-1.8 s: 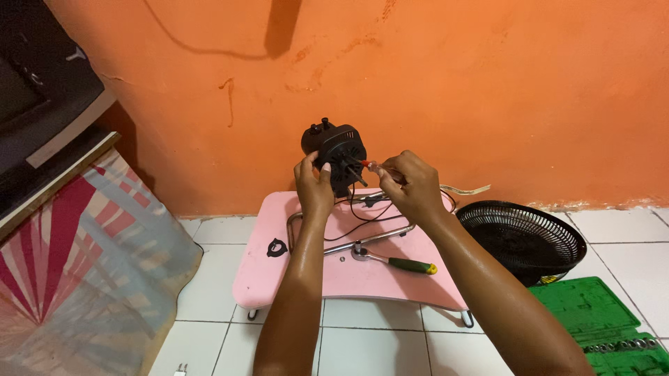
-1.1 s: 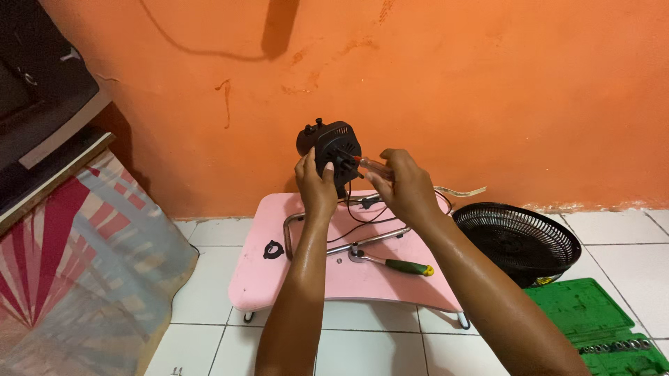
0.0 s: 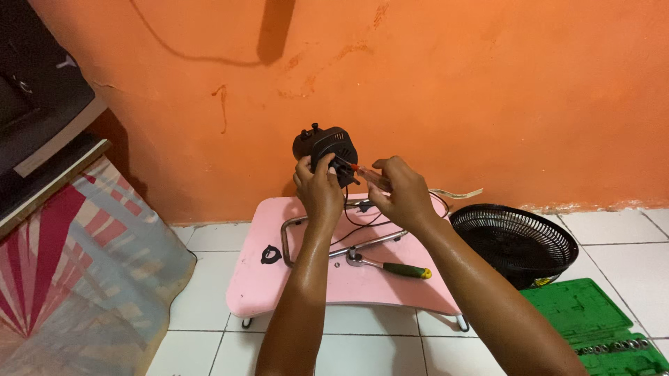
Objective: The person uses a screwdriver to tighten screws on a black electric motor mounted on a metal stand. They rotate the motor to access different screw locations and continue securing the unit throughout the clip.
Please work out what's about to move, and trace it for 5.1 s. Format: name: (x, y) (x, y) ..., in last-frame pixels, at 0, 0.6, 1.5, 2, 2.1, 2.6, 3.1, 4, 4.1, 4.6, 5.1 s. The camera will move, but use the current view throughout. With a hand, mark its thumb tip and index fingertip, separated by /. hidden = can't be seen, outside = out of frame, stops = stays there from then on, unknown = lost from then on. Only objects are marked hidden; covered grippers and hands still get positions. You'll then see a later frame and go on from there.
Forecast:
left hand: (333, 171)/(332, 156) (335, 175)/(333, 155) (337, 169)/(331, 157) (332, 165)/(332, 160) (332, 167)/(332, 162) (331, 169)/(331, 158) (328, 176)/(330, 162) (328, 167)/(335, 158) (330, 163)/(335, 157) stops
right hand: (369, 180)/(377, 168) (370, 182)/(373, 176) (370, 190)/(360, 174) (367, 190)/(360, 176) (371, 192)/(360, 176) (365, 196)/(364, 165) (368, 193)/(360, 178) (371, 188)/(363, 176) (375, 188)/(366, 175) (369, 183)/(378, 168) (374, 177)/(380, 167)

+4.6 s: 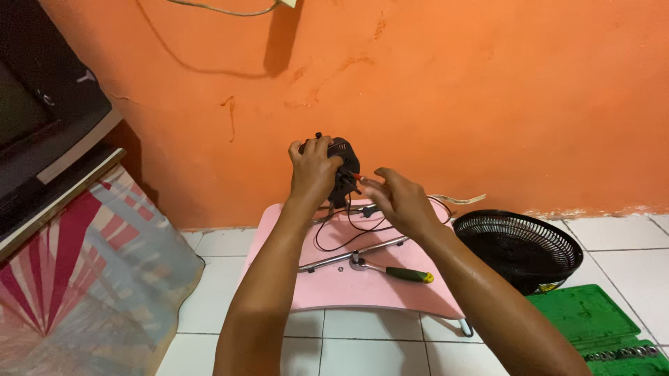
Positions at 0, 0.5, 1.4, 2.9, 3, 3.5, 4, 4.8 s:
screwdriver with clear and red handle: (367, 182) (369, 181) (379, 178) (335, 198) (353, 191) (359, 205) stops
left hand: (332, 167)/(339, 165) (330, 167)/(337, 165) (336, 166)/(336, 164) (278, 244)/(279, 242) (285, 237)/(282, 230) (333, 191)/(308, 175) (336, 195)/(312, 178) (330, 190)/(316, 183)
right hand: (370, 190)/(379, 175) (375, 184)/(381, 174) (386, 187)/(391, 176) (342, 202)/(342, 198) (363, 193)/(363, 192) (370, 213)/(372, 211) (363, 214)/(365, 214) (369, 213)/(368, 219)

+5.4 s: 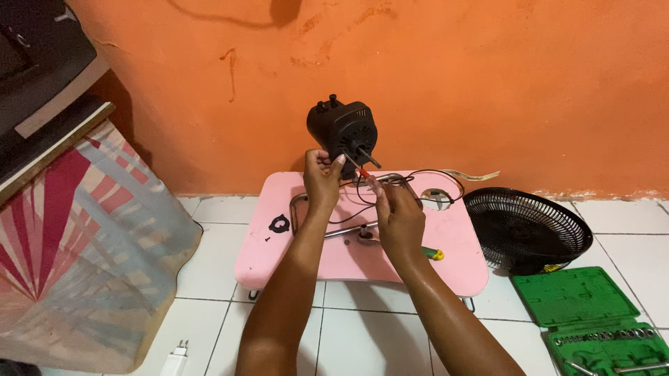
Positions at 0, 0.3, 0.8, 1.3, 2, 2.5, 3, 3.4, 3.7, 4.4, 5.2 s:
left hand: (342, 156)/(329, 156) (342, 156)/(330, 157) (342, 156)/(330, 158) (343, 155)/(329, 158) (343, 157)/(330, 158) (342, 158)/(330, 157) (340, 159)/(329, 157) (338, 158)/(326, 152) (341, 165)/(336, 155) (342, 164)/(342, 152) (342, 170)/(341, 148)
right hand: (378, 190)/(378, 189) (388, 185)/(387, 193) (379, 191)/(384, 191) (382, 192)/(382, 193) (377, 186)/(382, 178) (373, 190)/(386, 173) (378, 192)/(392, 185) (385, 187)/(388, 186) (381, 185)/(386, 183) (376, 188)/(392, 177) (380, 188)/(390, 184)

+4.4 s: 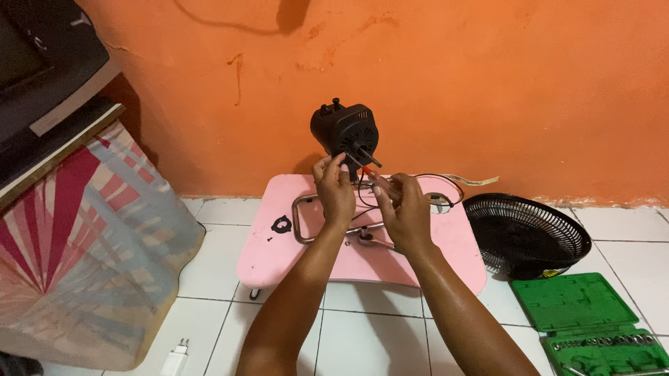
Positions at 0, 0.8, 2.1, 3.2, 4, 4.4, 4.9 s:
screwdriver with clear and red handle: (376, 179) (375, 178) (375, 183) (372, 191) (329, 219) (336, 215) (378, 189)
left hand: (345, 166)/(344, 154) (344, 172)/(343, 150) (340, 165)/(340, 154) (337, 157)/(341, 163) (288, 213)/(290, 213) (282, 221)/(283, 221) (340, 173)/(320, 159)
right hand: (377, 189)/(394, 179) (382, 190)/(392, 186) (378, 193)/(393, 182) (375, 204)/(377, 188) (329, 227)/(327, 215) (339, 224)/(339, 211) (386, 199)/(387, 191)

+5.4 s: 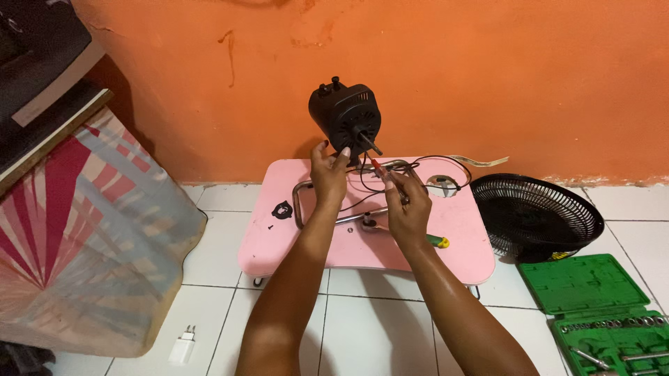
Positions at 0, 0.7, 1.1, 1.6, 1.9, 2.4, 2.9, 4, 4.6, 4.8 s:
left hand: (347, 150)/(328, 143) (347, 150)/(341, 153) (348, 152)/(344, 154) (349, 154)/(344, 157) (349, 152)/(342, 157) (349, 153)/(343, 157) (349, 151)/(341, 155) (380, 162)/(391, 160) (376, 160)/(383, 161) (377, 162)/(382, 159)
right hand: (389, 183)/(389, 175) (390, 181)/(392, 174) (393, 177)/(392, 172) (392, 176)/(392, 172) (381, 186)/(404, 165) (390, 182)/(406, 173) (394, 179)/(409, 174) (400, 175)/(410, 169) (391, 187)/(403, 176) (405, 179)/(402, 180)

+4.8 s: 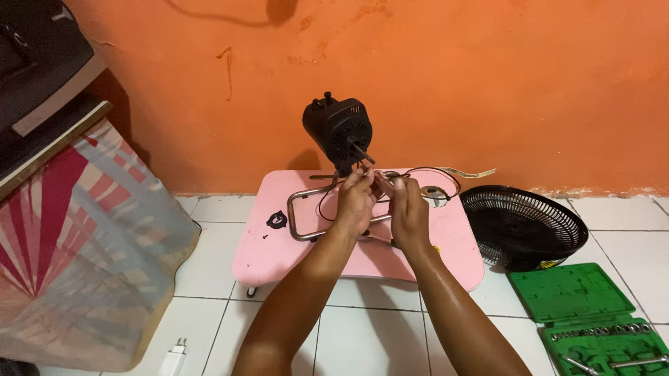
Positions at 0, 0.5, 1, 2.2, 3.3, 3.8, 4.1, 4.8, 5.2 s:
left hand: (369, 169)/(373, 166) (366, 168)/(369, 164) (365, 168)/(368, 163) (364, 165)/(365, 160) (352, 165)/(354, 156) stops
right hand: (395, 185)/(392, 187) (393, 189)/(400, 181) (401, 185)/(400, 182) (394, 186)/(394, 186) (390, 187)/(386, 183) (385, 191)/(385, 180) (386, 191)/(385, 179) (384, 194)/(385, 179) (381, 196)/(380, 180)

